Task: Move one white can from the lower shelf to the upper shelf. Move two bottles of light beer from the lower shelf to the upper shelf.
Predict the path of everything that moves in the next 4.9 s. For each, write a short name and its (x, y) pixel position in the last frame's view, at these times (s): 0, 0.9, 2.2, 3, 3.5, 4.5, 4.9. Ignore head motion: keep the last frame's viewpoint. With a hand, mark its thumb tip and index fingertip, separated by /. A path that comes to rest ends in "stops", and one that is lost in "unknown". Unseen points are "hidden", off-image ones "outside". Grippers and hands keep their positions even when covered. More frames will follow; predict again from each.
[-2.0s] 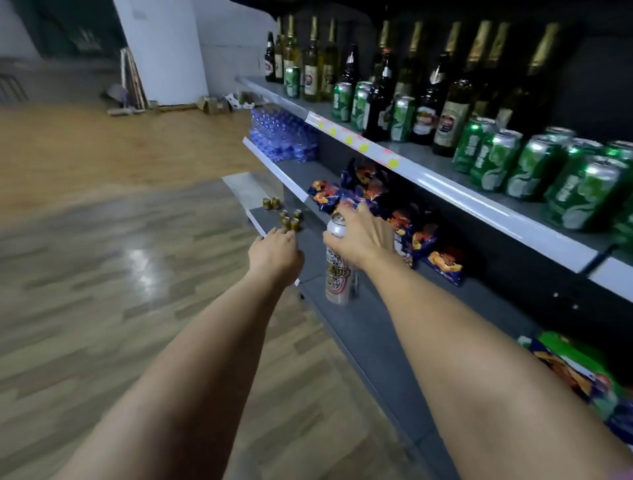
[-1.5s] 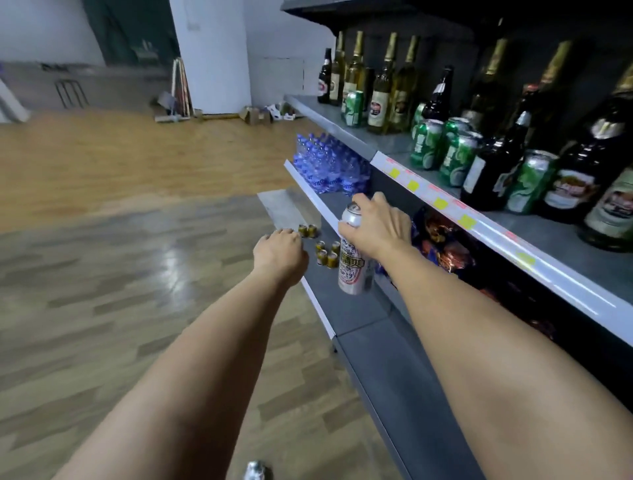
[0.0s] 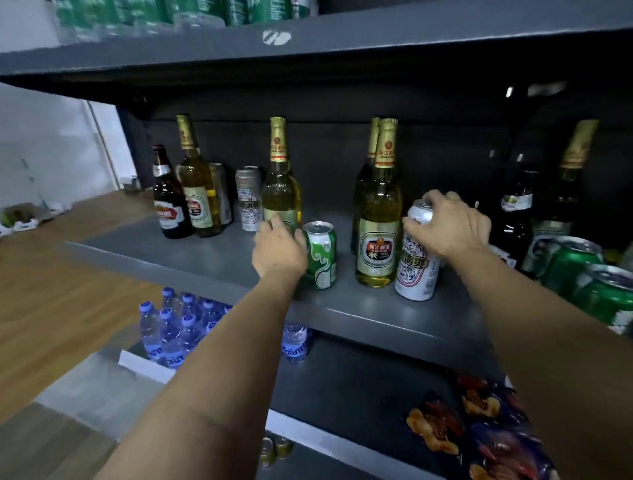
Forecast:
light beer bottle with gold neck: (281, 193) (281, 193) (272, 196) outside hidden hidden hidden
light beer bottle with gold neck: (380, 210) (380, 210) (373, 206) outside hidden hidden hidden
left hand: (296, 228)/(277, 220) (349, 241)/(326, 205) (291, 208)/(260, 205) outside unknown
right hand: (405, 216)/(426, 200) (354, 213)/(406, 183) (330, 213)/(387, 186) unknown

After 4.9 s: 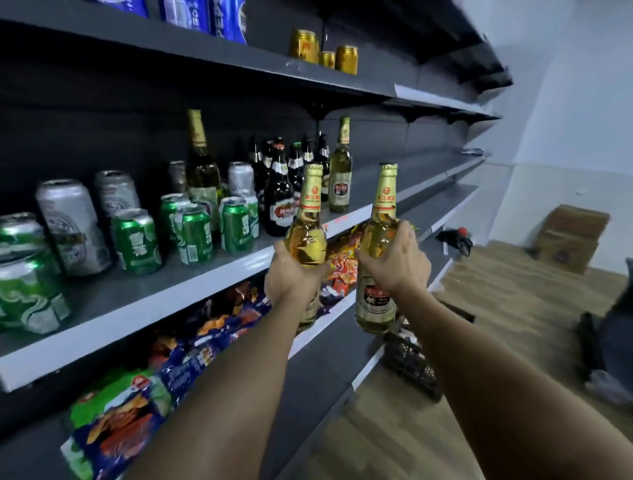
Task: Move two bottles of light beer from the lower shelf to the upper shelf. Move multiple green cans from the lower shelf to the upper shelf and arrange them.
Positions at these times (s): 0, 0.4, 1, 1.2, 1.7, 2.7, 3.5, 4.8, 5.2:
light beer bottle with gold neck: (308, 242) (318, 182) (328, 164) (322, 168) (322, 166) (324, 172) stops
light beer bottle with gold neck: (379, 247) (383, 180) (375, 155) (362, 160) (352, 165) stops
green soda can: (234, 225) (234, 225) (234, 225) (234, 225) (234, 225) (234, 225) (233, 228) outside hidden
left hand: (331, 257)/(289, 246) (338, 194)/(302, 187) (341, 173)/(315, 170) (335, 175)/(309, 172) (334, 176)/(307, 171) (304, 192)/(291, 186) (211, 212)/(178, 199) unknown
right hand: (357, 244)/(392, 233) (366, 180)/(392, 171) (366, 156)/(380, 145) (355, 159)/(366, 149) (347, 166)/(356, 151) (308, 157)/(301, 150) (219, 213)/(228, 195) outside unknown

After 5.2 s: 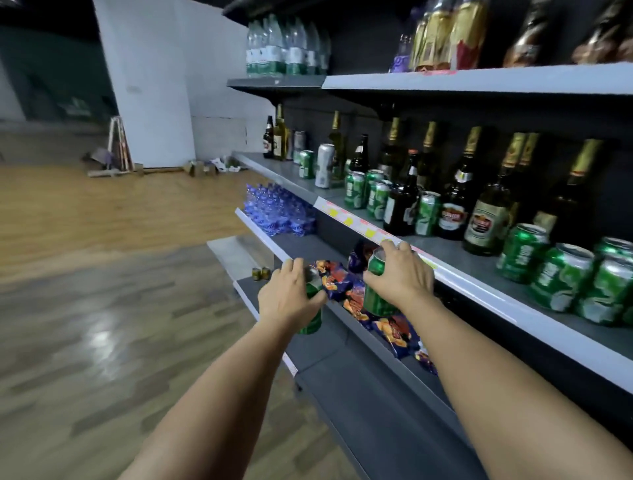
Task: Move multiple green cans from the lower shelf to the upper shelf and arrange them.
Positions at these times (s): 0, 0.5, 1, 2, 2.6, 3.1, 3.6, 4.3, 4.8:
green soda can: (309, 302) (286, 207) (291, 172) (326, 178) stops
green soda can: (379, 285) (328, 195) (326, 176) (340, 186) stops
green soda can: (521, 253) (521, 253) (521, 253) (521, 253) (521, 253) (521, 253) (528, 250) (497, 248) (370, 208)
green soda can: (561, 277) (561, 277) (561, 277) (561, 277) (561, 277) (561, 277) (561, 276) (538, 265) (389, 222)
left hand: (322, 285)/(304, 270) (294, 195)/(283, 186) (295, 163)/(289, 155) (330, 174)/(331, 163) (351, 171)/(357, 163) (430, 228)/(444, 217) (513, 244)/(526, 214) (491, 240)/(499, 209) (366, 199)/(366, 176)
right hand: (364, 270)/(381, 249) (318, 185)/(334, 170) (318, 169)/(334, 158) (338, 165)/(351, 169) (364, 165)/(376, 165) (471, 245)/(500, 248) (535, 249)/(590, 247) (507, 239)/(552, 231) (365, 202)/(392, 195)

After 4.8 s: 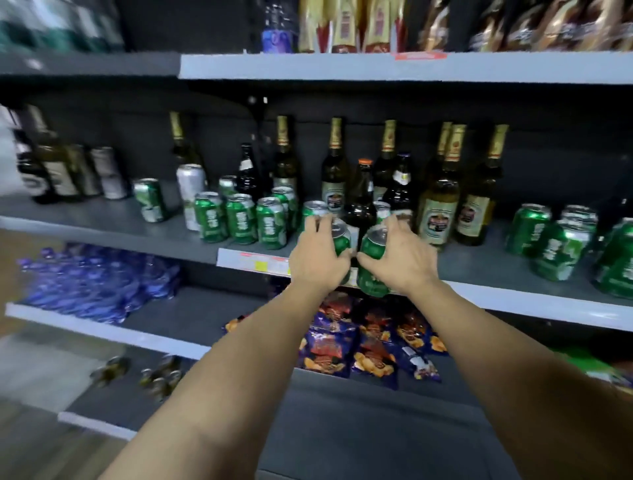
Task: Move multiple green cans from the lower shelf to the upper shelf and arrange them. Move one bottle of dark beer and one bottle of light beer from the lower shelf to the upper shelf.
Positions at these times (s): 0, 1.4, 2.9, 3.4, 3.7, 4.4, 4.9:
green soda can: (338, 249) (159, 212) (144, 200) stops
green soda can: (375, 260) (178, 217) (153, 212) stops
dark beer bottle with red cap: (33, 170) (33, 170) (35, 167) (52, 170) (39, 169) (33, 191) (73, 325)
light beer bottle with gold neck: (54, 158) (54, 158) (52, 156) (70, 157) (59, 156) (11, 191) outside
left hand: (348, 244)/(326, 211) (155, 203)/(144, 181) (36, 180)/(12, 163) (55, 175)/(39, 164) (41, 175)/(26, 168) (1, 206)/(16, 188) (15, 357)/(66, 304)
right hand: (352, 250)/(379, 228) (152, 206)/(172, 191) (33, 172)/(68, 154) (46, 163)/(79, 160) (36, 165)/(66, 161) outside outside

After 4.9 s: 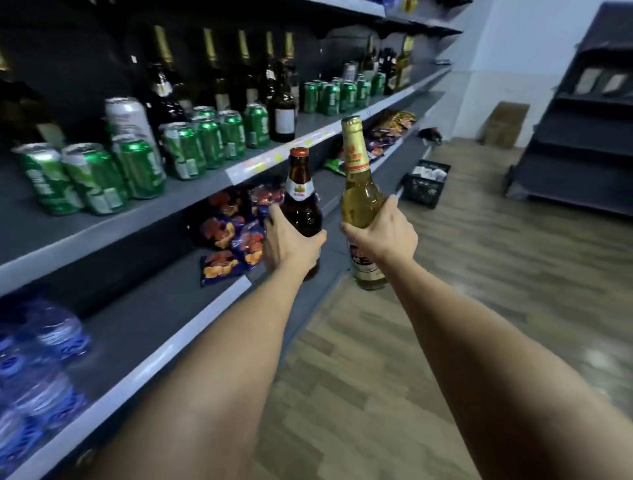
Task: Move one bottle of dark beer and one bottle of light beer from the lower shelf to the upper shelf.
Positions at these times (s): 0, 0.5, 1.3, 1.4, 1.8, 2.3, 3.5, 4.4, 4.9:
dark beer bottle with red cap: (301, 213) (406, 183) (434, 131) (436, 125) (414, 93) (376, 73) (368, 82) (357, 93) (357, 93)
light beer bottle with gold neck: (363, 205) (460, 177) (468, 128) (469, 120) (448, 90) (409, 66) (381, 69) stops
left hand: (324, 229)/(281, 209) (424, 194)/(393, 180) (445, 136)/(426, 127) (446, 130)/(427, 121) (427, 95)/(410, 91) (387, 76)/(373, 70) (381, 81)/(369, 76) (364, 89)/(355, 77) (365, 88)/(355, 77)
right hand: (342, 221)/(381, 212) (440, 187)/(470, 187) (456, 132)/(475, 131) (457, 127)/(474, 126) (439, 95)/(451, 94) (402, 70)/(411, 68) (380, 73)/(383, 71) (391, 76)/(386, 69) (381, 81)/(381, 71)

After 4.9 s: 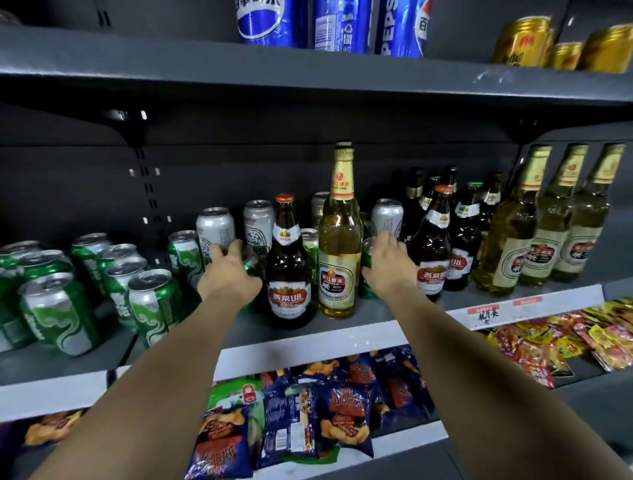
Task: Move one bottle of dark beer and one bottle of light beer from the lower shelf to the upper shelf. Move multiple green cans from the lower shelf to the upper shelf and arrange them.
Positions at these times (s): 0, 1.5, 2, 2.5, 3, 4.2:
green soda can: (247, 277) outside hidden hidden hidden outside
green soda can: (372, 267) outside outside outside outside outside
left hand: (252, 281)/(237, 243) outside unknown
right hand: (363, 265)/(381, 235) outside unknown

